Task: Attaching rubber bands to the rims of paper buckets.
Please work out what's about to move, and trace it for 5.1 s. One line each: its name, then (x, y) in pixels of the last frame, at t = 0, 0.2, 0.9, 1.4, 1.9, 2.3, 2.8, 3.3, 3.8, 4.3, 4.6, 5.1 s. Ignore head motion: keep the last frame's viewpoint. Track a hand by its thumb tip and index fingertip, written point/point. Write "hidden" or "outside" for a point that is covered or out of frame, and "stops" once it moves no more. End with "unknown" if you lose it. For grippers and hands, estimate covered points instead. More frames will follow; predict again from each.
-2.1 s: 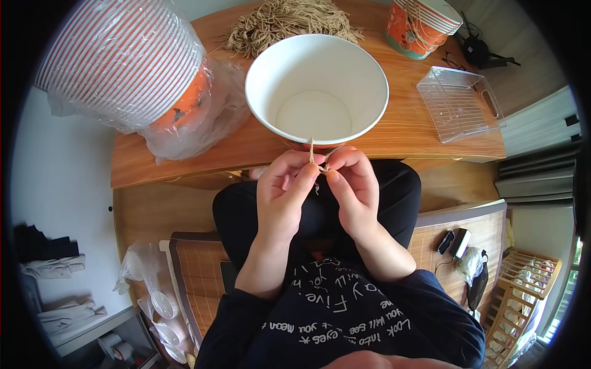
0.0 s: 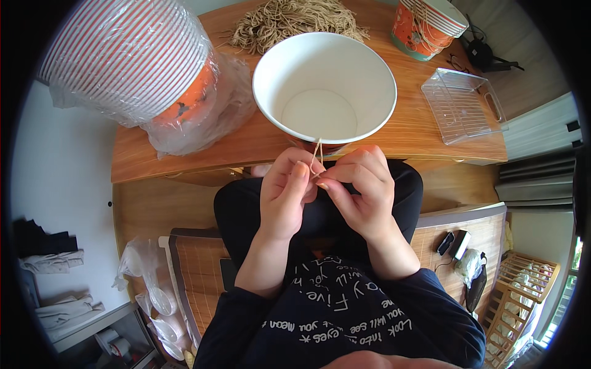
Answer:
tan twine string: (317, 166) (316, 164) (311, 168) (306, 171) (306, 167) (306, 165) (312, 170) (316, 168) (316, 167) (318, 167) (323, 166) (327, 167)
left hand: (303, 167)/(312, 164) (313, 170)/(319, 166) (310, 172)/(304, 167) (308, 173)/(302, 171) (310, 175)/(302, 174) (306, 175)/(300, 172) (303, 172)/(299, 163) (311, 174)/(306, 170) (312, 173)/(308, 172) (313, 170)/(308, 168) (322, 167)/(316, 165) (319, 166)/(317, 165)
right hand: (318, 183)/(326, 176) (318, 183)/(327, 176) (329, 180)/(326, 165) (323, 177)/(315, 159) (318, 178)/(316, 164) (320, 179)/(314, 164) (324, 179)/(320, 165) (325, 178)/(323, 167) (325, 176)/(322, 160) (327, 174)/(321, 156) (329, 167)/(326, 150) (331, 166)/(329, 153)

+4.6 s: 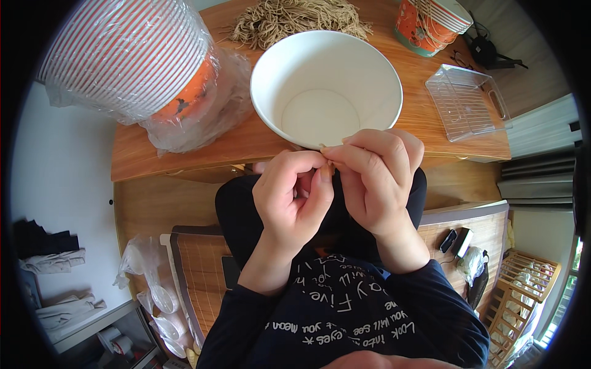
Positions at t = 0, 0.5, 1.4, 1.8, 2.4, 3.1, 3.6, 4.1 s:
tan twine string: (329, 163) (333, 163) (336, 161) (339, 164) (342, 173) (345, 179) (342, 172) (338, 173)
left hand: (327, 164)/(321, 162) (324, 163)/(322, 162) (329, 162)/(325, 161) (324, 162)/(317, 151) (338, 159)/(348, 150) (338, 146)/(348, 144) (335, 142)/(346, 135) (341, 150)/(341, 142)
right hand: (334, 164)/(332, 147) (337, 163)/(335, 150) (341, 161)/(343, 149) (345, 169)/(353, 160) (342, 182)/(352, 174) (343, 190)/(351, 185) (343, 186)/(351, 182) (336, 190)/(347, 182)

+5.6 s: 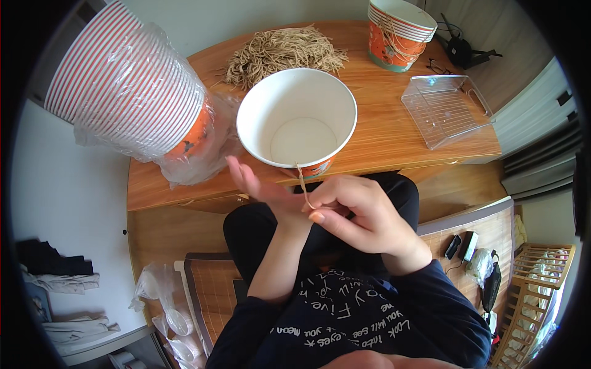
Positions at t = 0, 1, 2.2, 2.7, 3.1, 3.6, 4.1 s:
orange paper bucket with white interior: (297, 121) (311, 193) (318, 132) (318, 132) (327, 138) (325, 136) (322, 135)
tan twine string: (304, 189) (314, 175) (352, 146) (374, 153) (356, 144) (354, 143) (352, 143)
left hand: (329, 174)/(243, 164) (242, 163)/(280, 141) (293, 198)/(315, 187) (301, 223)/(315, 234) (291, 215)/(311, 222) (295, 209)/(314, 220) (301, 211)/(319, 223)
right hand: (314, 214)/(315, 208) (368, 169)/(371, 171) (359, 177)/(360, 178) (365, 189)/(373, 174) (352, 194)/(345, 186) (350, 190)/(337, 183) (348, 191)/(340, 183)

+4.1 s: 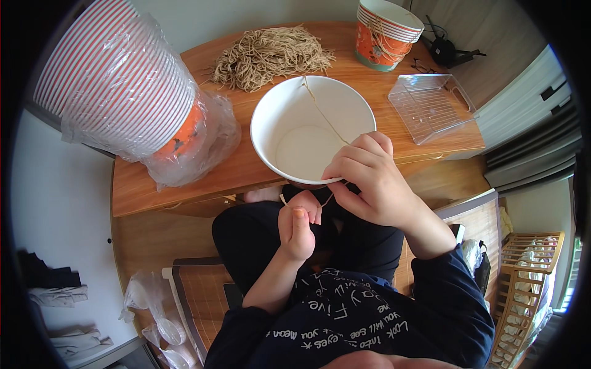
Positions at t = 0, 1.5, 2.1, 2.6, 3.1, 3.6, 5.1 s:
orange paper bucket with white interior: (313, 131) (294, 127) stops
tan twine string: (342, 138) (340, 150) (331, 152) (329, 160) (326, 160) (326, 161) (330, 157)
left hand: (295, 209)/(312, 221) (314, 212)/(313, 234) (323, 237)/(319, 256) (323, 236)/(324, 242) (326, 230)/(327, 229) (331, 232)/(331, 228) (332, 225)/(333, 224)
right hand: (340, 187)/(333, 178) (445, 105)/(445, 98) (329, 237)/(309, 223) (324, 237)/(330, 227) (332, 230)/(337, 220) (334, 233)/(334, 221) (332, 219)/(346, 218)

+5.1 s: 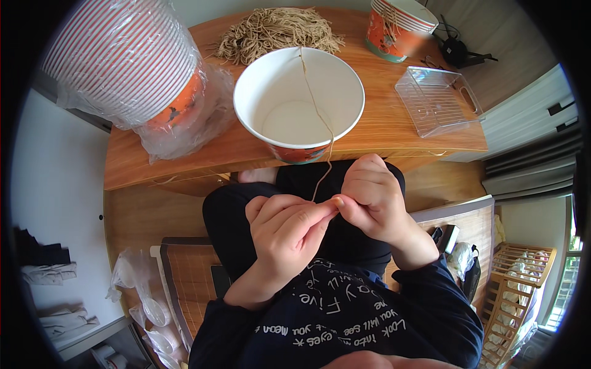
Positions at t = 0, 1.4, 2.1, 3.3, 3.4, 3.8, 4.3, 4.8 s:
left hand: (328, 208)/(329, 206) (297, 167)/(290, 167) (296, 158)/(285, 159) (289, 162)/(304, 159) (289, 163)/(303, 159) (289, 162)/(298, 158) (296, 168)/(294, 156) (293, 168)/(291, 158)
right hand: (329, 201)/(344, 202) (341, 193)/(353, 186) (305, 131)/(298, 132) (314, 184)/(307, 172) (306, 187)/(309, 176) (310, 178)/(313, 164) (303, 194)/(307, 183) (311, 182)/(318, 164)

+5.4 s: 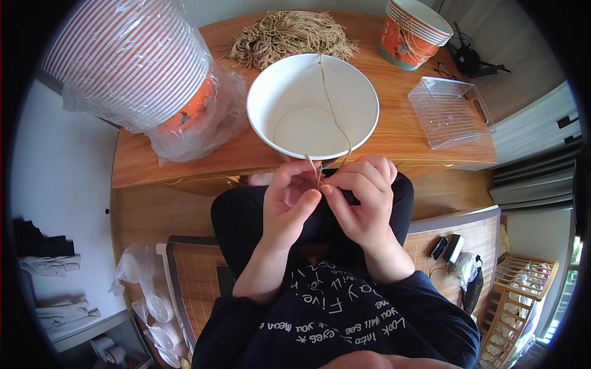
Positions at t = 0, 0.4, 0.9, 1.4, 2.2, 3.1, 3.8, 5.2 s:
tan twine string: (347, 141) (348, 142) (348, 143) (348, 145) (349, 146) (337, 137) (335, 141) (333, 141)
left hand: (315, 191)/(312, 163) (319, 191)/(319, 174) (324, 197)/(322, 174) (312, 187)/(320, 176) (310, 186)/(311, 178) (300, 190)/(297, 187) (302, 191)/(296, 184) (299, 188)/(295, 177)
right hand: (324, 188)/(329, 181) (325, 190)/(327, 184) (322, 197)/(323, 190) (324, 198)/(327, 192) (324, 191)/(332, 186) (321, 192)/(308, 176) (312, 196)/(304, 182) (324, 187)/(313, 176)

